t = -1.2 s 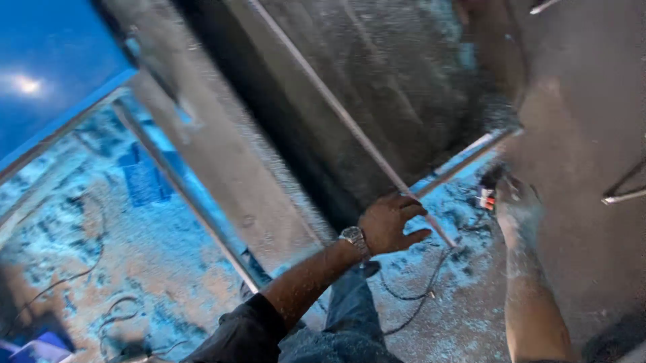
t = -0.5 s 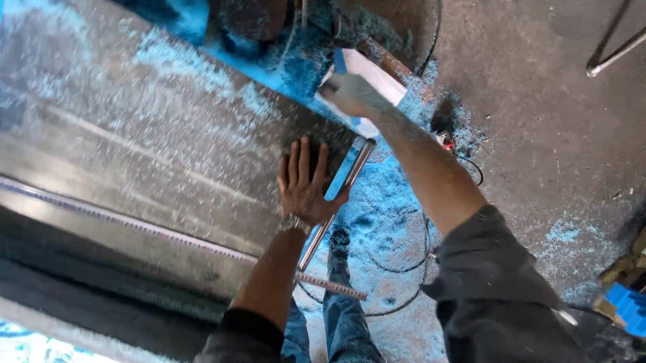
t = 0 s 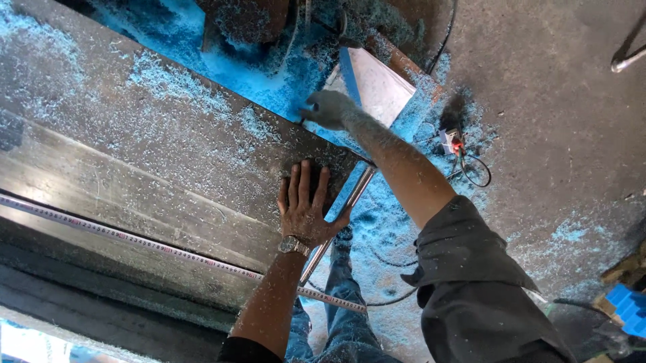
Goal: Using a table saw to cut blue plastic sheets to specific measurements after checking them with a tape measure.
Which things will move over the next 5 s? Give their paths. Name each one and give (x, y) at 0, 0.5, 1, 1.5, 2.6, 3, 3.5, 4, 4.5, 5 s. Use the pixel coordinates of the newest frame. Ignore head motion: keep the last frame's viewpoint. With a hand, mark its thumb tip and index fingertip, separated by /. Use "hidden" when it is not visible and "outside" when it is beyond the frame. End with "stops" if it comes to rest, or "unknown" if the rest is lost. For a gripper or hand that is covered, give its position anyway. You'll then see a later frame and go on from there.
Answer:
square blue plastic sheet: (16, 210) (16, 210) (16, 210) (16, 210) outside outside outside outside outside outside
left hand: (349, 212)/(322, 168) (347, 225)/(317, 173) outside outside outside outside outside outside outside unknown
right hand: (297, 115)/(308, 106) (389, 168)/(393, 157) outside outside outside outside outside outside outside outside

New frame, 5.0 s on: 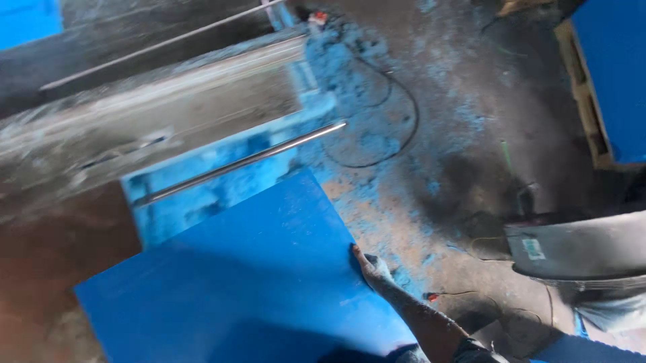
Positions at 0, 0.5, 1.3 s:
square blue plastic sheet: (247, 297) (403, 155) (632, 55)
right hand: (355, 246)/(358, 257) (541, 176)/(514, 193) outside

